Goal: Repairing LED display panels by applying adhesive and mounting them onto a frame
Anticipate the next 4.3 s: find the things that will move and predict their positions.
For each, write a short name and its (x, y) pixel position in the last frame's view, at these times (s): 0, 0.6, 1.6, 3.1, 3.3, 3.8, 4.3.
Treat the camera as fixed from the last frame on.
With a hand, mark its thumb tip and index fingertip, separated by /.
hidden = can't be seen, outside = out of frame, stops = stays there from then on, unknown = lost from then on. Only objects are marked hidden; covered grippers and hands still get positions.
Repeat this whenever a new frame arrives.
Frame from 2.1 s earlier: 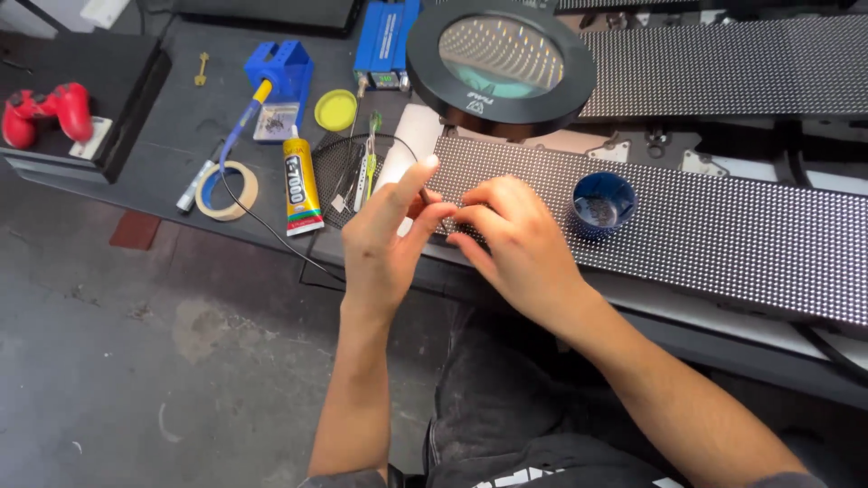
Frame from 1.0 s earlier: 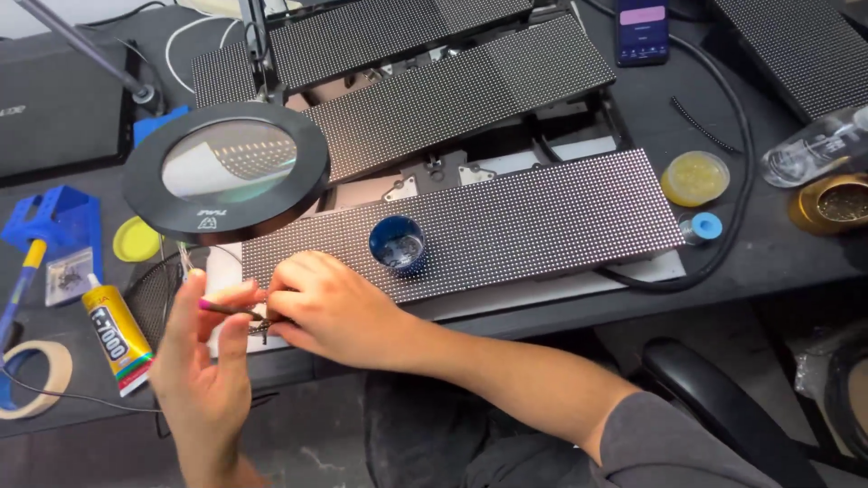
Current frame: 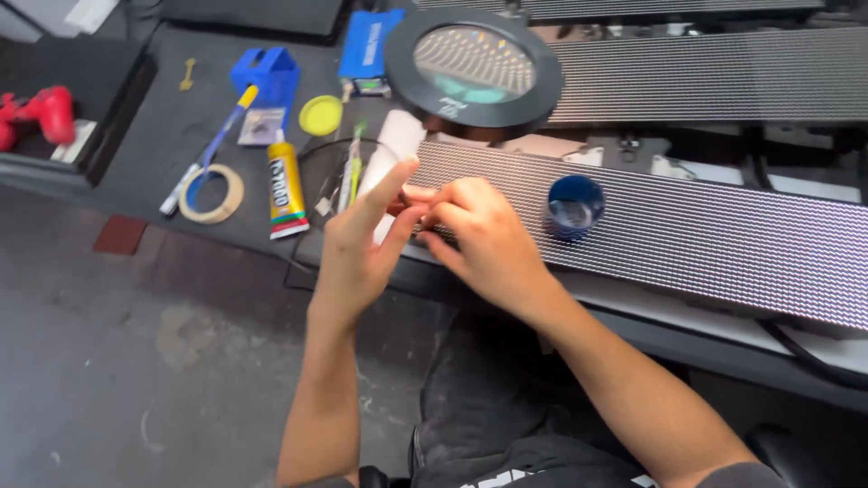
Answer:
small black screwdriver with pink cap: (406, 203) (384, 211) (344, 212) (336, 230) stops
left hand: (424, 212)/(411, 159) (413, 218)/(390, 160) (357, 206)/(306, 166) (349, 242)/(336, 182) (347, 241)/(334, 183) (349, 241)/(330, 180) (356, 239)/(327, 177)
right hand: (427, 237)/(435, 228) (426, 239)/(431, 232) (420, 229)/(425, 230) (424, 253)/(417, 227) (425, 249)/(425, 237) (414, 243)/(424, 242) (414, 250)/(428, 245)

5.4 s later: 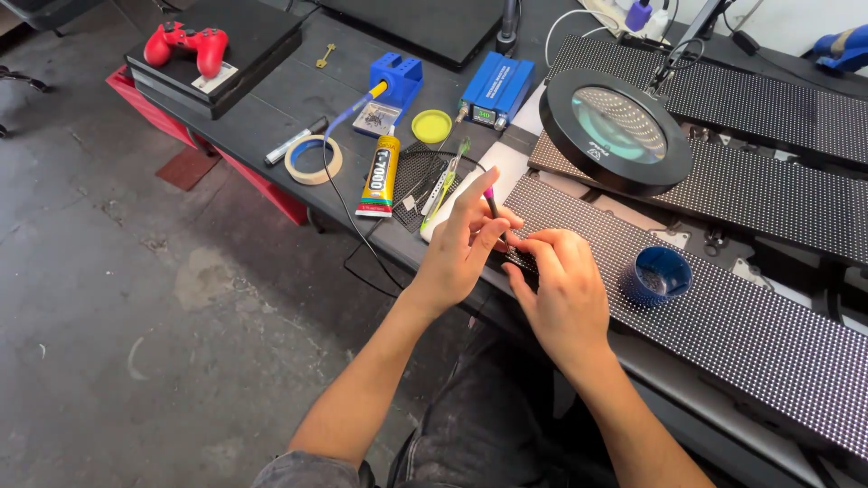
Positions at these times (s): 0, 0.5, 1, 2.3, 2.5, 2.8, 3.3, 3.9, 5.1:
small black screwdriver with pink cap: (495, 213) (493, 215) (497, 220) (492, 229) (488, 227) (487, 228) (459, 227) (472, 219) hidden
left hand: (500, 223)/(492, 169) (497, 222)/(492, 170) (502, 227)/(498, 174) (505, 234)/(513, 187) (506, 239)/(509, 184) (499, 245)/(492, 182) (474, 233)/(445, 182) (483, 227)/(454, 176) (495, 231)/(514, 195)
right hand: (510, 265)/(523, 251) (509, 266)/(521, 251) (506, 270)/(519, 249) (500, 266)/(509, 261) (501, 265)/(511, 260) (500, 265)/(512, 260) (505, 264)/(517, 261) (685, 272)/(692, 276) (490, 254)/(496, 234)

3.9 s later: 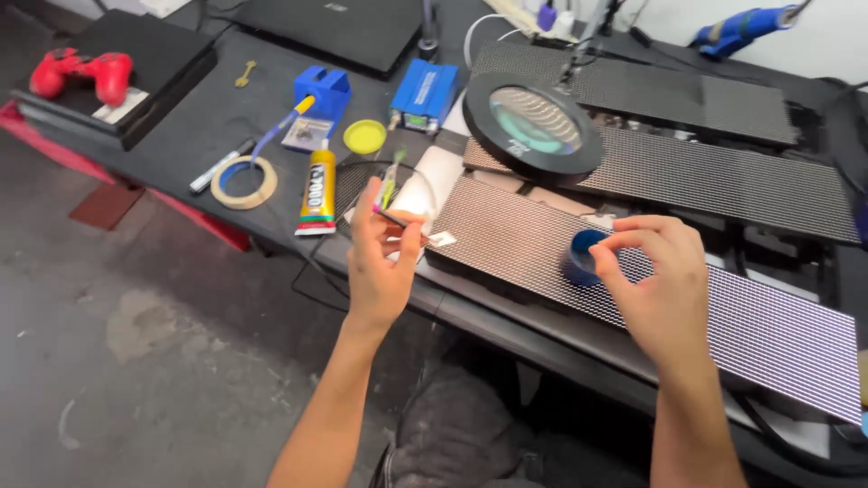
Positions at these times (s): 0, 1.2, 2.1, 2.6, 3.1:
left hand: (412, 230)/(374, 183) (420, 233)/(431, 195) (422, 228)/(432, 190) (417, 228)/(425, 184) (417, 229)/(418, 185)
right hand: (599, 248)/(605, 251) (423, 255)/(426, 235) (418, 258)/(423, 240) (416, 260)/(420, 239) (416, 258)/(421, 246)

